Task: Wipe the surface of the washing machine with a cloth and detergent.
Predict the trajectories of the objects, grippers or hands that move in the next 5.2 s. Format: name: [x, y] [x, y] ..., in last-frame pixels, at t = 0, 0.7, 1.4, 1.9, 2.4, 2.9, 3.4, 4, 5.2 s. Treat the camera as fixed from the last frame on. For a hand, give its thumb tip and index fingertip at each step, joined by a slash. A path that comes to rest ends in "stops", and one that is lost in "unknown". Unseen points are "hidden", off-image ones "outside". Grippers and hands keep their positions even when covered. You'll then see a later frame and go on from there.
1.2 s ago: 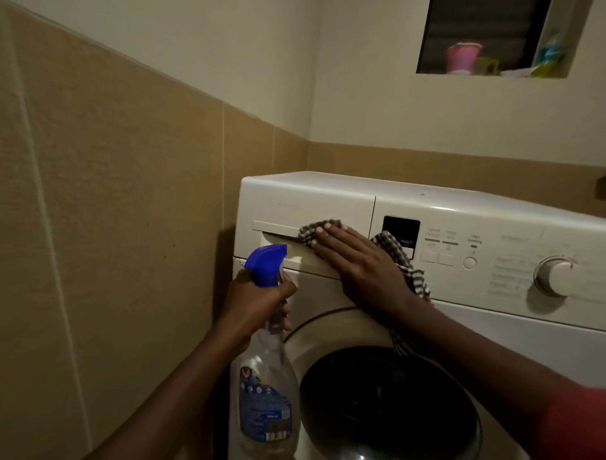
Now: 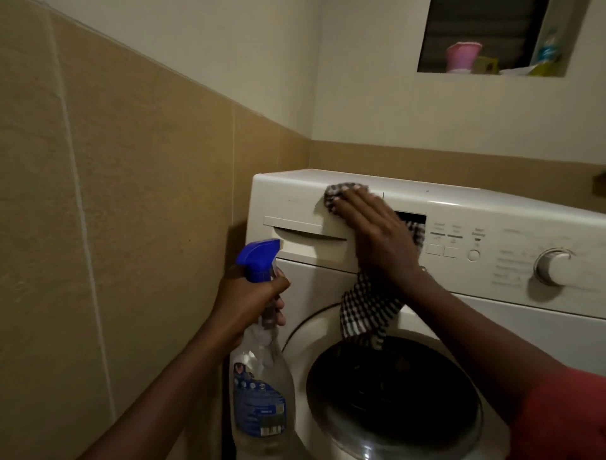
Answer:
clear spray bottle with blue trigger: [260, 357] [298, 367] [340, 359] [346, 365] [371, 362] [431, 352] [405, 360] [438, 368] [515, 381]
black-and-white checkered cloth: [371, 280] [429, 308] [465, 327] [471, 335] [458, 371] [537, 376] [494, 345] [503, 367] [603, 345]
left hand: [288, 280]/[283, 283] [330, 292]/[322, 290] [373, 292]/[366, 288] [381, 294]/[371, 289] [411, 294]/[399, 287] [485, 286]/[466, 281] [440, 296]/[426, 292] [482, 303]/[468, 297] [569, 313]/[539, 304]
right hand: [363, 222]/[343, 195] [402, 266]/[375, 243] [452, 249]/[442, 233] [473, 260]/[472, 240] [464, 318]/[461, 292] [560, 311]/[581, 281] [497, 270]/[496, 253] [505, 299]/[509, 278] [604, 269]/[600, 253]

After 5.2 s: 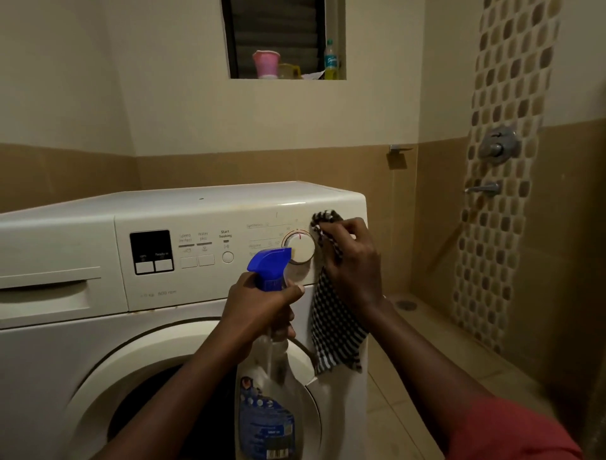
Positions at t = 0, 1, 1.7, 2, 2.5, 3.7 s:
clear spray bottle with blue trigger: [269, 365] [232, 385] [206, 386] [244, 372] [344, 253] outside
black-and-white checkered cloth: [333, 302] [345, 285] [312, 346] [349, 324] [429, 237] outside
left hand: [301, 285]/[287, 283] [266, 302]/[256, 299] [237, 303]/[230, 303] [279, 296]/[271, 292] [378, 194]/[375, 188] outside
right hand: [321, 239]/[320, 225] [347, 219]/[347, 202] [286, 284]/[286, 274] [343, 265]/[347, 253] [448, 176]/[437, 165] outside

